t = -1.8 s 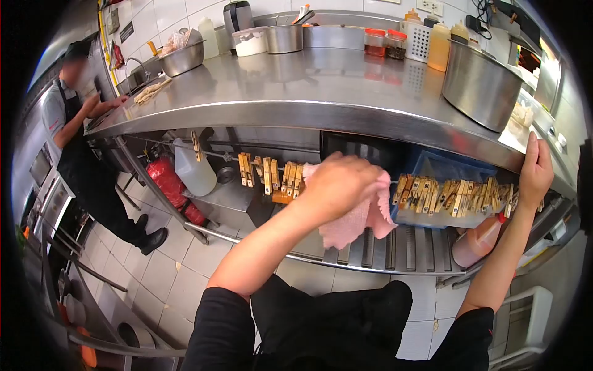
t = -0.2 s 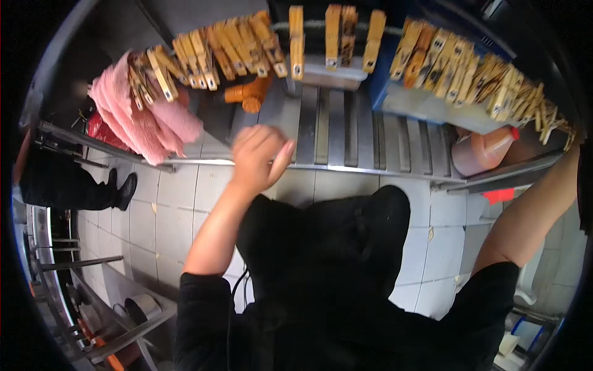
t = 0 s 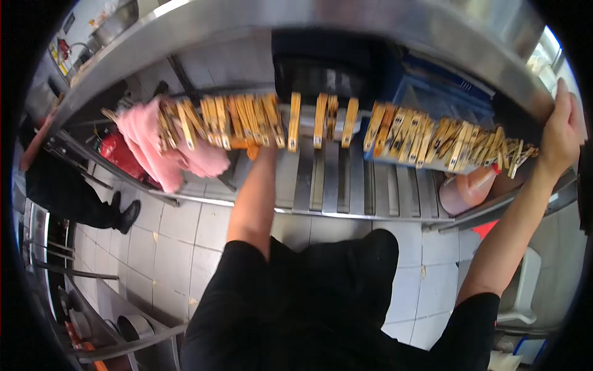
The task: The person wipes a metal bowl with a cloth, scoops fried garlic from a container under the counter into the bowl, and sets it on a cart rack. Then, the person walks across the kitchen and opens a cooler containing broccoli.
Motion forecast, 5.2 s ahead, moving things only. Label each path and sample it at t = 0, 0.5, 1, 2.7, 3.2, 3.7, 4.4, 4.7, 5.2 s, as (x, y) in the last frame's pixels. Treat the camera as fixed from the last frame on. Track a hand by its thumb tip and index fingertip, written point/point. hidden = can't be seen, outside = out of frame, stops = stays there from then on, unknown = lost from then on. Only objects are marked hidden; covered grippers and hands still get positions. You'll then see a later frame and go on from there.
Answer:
black container: (321, 72) (324, 89) (322, 90) (325, 59) (325, 52) (325, 80) (237, 64) (210, 79) (194, 86)
container with white lid: (324, 121) (324, 121) (324, 121) (324, 121) (324, 121) (325, 111) (318, 80) (310, 72) (305, 74)
left hand: (264, 103)/(278, 102) (273, 68)/(287, 69) (272, 67)/(281, 76) (283, 60)/(290, 55) (266, 50)/(278, 41) (273, 57)/(280, 51) (196, 111)/(194, 107) (180, 117)/(180, 115) (167, 117)/(168, 116)
right hand: (558, 82)/(553, 83) (563, 86)/(559, 99) (564, 88)/(558, 97) (563, 88)/(554, 96) (570, 103)/(564, 101) (306, 115)/(307, 94) (329, 109)/(328, 92) (331, 109)/(329, 94) (317, 107)/(318, 89)

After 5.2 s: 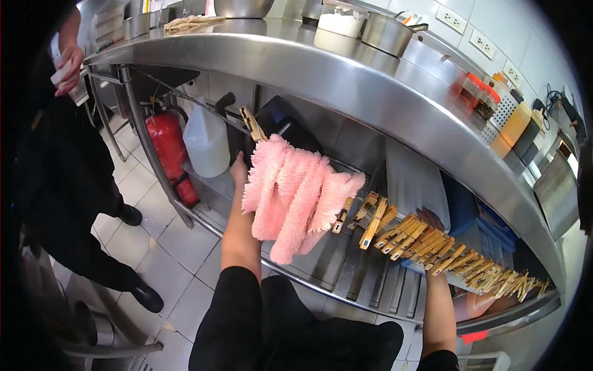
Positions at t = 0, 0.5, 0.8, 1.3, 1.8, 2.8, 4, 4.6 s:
black container: (283, 128) (288, 140) (296, 143) (307, 147) stops
container with white lid: (415, 190) (415, 204) (418, 203) (421, 203) (427, 208) (350, 290) (392, 289) (377, 289)
left hand: (247, 146)/(246, 143) (246, 126)/(245, 123) (246, 138)/(246, 134) (365, 205)/(364, 192) (413, 200)/(408, 186) (326, 322)/(321, 311) (371, 262)/(349, 242) (351, 249)/(338, 240)
right hand: (414, 223)/(421, 209) (419, 226)/(424, 209) (420, 225)/(424, 210) (425, 227)/(428, 213) (439, 240)/(444, 225) (412, 301)/(404, 291) (439, 288)/(437, 296) (437, 304)/(427, 307)

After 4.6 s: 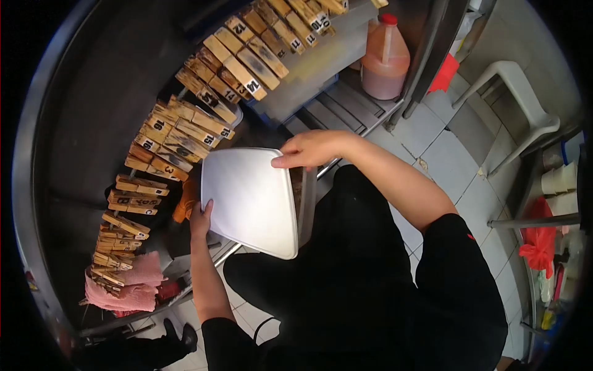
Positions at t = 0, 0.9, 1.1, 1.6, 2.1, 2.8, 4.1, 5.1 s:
container with white lid: (252, 199) (256, 200) (256, 202) (257, 208) (297, 176) (322, 132) (326, 132) (306, 135)
clear container of fried garlic: (198, 140) (198, 140) (198, 140) (198, 140) (198, 140) (198, 140) (199, 129) (225, 237)
dark container lid: (169, 109) (169, 109) (169, 109) (169, 109) (169, 109) (169, 109) (169, 106) (220, 232)
left hand: (212, 198)/(206, 202) (208, 200)/(199, 200) (202, 203)/(198, 205) (203, 225)/(214, 220) (253, 225)/(261, 220) (305, 184)/(297, 174) (172, 144)/(167, 142) (238, 291)/(244, 294)
right hand: (274, 166)/(289, 166) (304, 172)/(311, 163) (304, 165)/(308, 160) (308, 175)/(313, 170) (339, 117)/(338, 126) (321, 105)/(327, 90) (322, 104)/(328, 91) (287, 245)/(285, 218)

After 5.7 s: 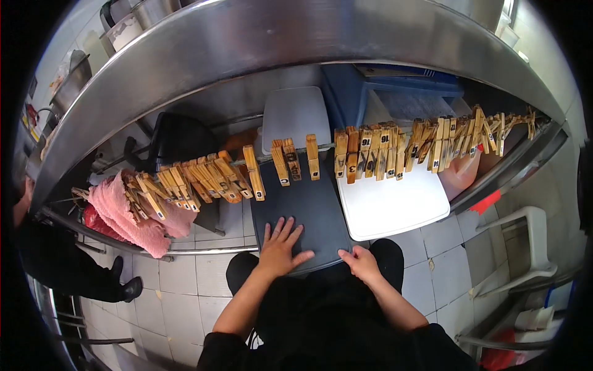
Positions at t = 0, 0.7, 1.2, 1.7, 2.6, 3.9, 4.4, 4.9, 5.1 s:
dark container lid: (300, 215) (297, 219) (229, 127) (265, 124) (292, 112) stops
metal bowl: hidden hidden hidden outside outside (386, 205) stops
clear plastic bag: hidden hidden (305, 220) (305, 220) (305, 220) (311, 214) (300, 213) (291, 216) (295, 201)
left hand: (309, 251)/(296, 223) (302, 267)/(310, 234) (214, 187)/(208, 179) (254, 137)/(249, 130) (277, 150)/(277, 154) (304, 224)/(306, 216) (329, 229)/(332, 223) (259, 218)/(246, 207) (262, 222)/(255, 205)
right hand: (339, 249)/(352, 260) (345, 228)/(355, 243) (323, 246)/(327, 246) (321, 248)/(328, 248) unknown

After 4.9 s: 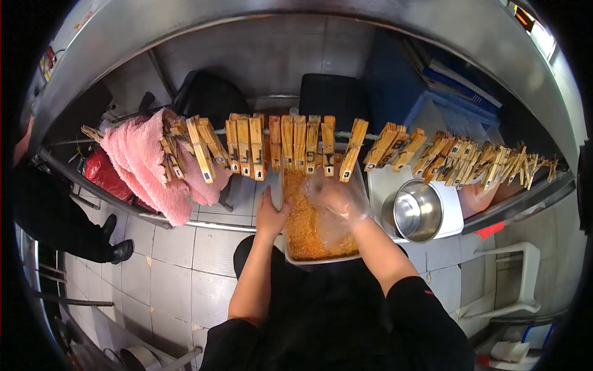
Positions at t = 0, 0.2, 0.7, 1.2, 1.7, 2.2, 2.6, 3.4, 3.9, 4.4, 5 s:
metal bowl: (415, 211) (415, 211) (415, 211) (415, 211) (415, 211) (415, 211) (415, 211) (335, 184) (291, 192) (275, 189) (269, 193)
clear plastic bag: (338, 204) (342, 189) (333, 201) (330, 199) (312, 195) (337, 210) (340, 226) (353, 227) (376, 201) (373, 218) (348, 226)
left hand: (287, 200)/(274, 186) (288, 204)/(282, 186) (285, 203)/(282, 187) (286, 203)/(282, 188) (286, 203)/(283, 188) (287, 201)/(283, 187) (293, 194)/(289, 180) (295, 169)/(289, 165) (267, 181)/(260, 174) (244, 182)/(238, 178) (234, 190)/(229, 191)
right hand: (315, 184)/(324, 169) (312, 178)/(318, 168) (309, 185)/(313, 177) (304, 188)/(306, 181) (294, 191)/(298, 172) (316, 211)/(314, 201) (319, 211)/(314, 199) (329, 197)/(326, 185) (330, 177)/(326, 163) (330, 194)/(327, 185) (327, 215)/(326, 205)

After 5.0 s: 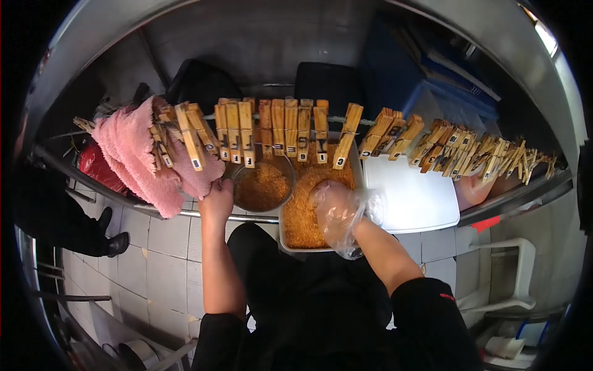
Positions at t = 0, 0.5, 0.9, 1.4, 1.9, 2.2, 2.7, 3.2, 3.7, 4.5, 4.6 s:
metal bowl: (263, 182) (292, 186) (271, 184) (246, 195) (257, 192) (296, 187) (249, 191) (249, 191) (291, 188) (246, 202) (250, 201)
clear plastic bag: (343, 215) (368, 192) (367, 191) (324, 199) (354, 181) (349, 190) (329, 208) (341, 186) (342, 193) (323, 191) (330, 190)
left hand: (228, 179)/(222, 180) (261, 174)/(256, 172) (241, 181)/(237, 177) (214, 199)/(212, 203) (225, 191)/(220, 192) (267, 175)/(261, 176) (220, 193)/(215, 196) (218, 192)/(214, 196) (260, 177)/(255, 175) (218, 207)/(214, 215) (222, 206)/(218, 214)
right hand: (322, 205)/(320, 194) (315, 170)/(309, 158) (328, 166)/(321, 163) (298, 187)/(304, 176) (323, 148)/(318, 140) (307, 164)/(296, 154) (305, 199)/(306, 195) (317, 172)/(316, 173) (293, 164)/(290, 163) (301, 182)/(305, 174) (310, 180)/(312, 172)

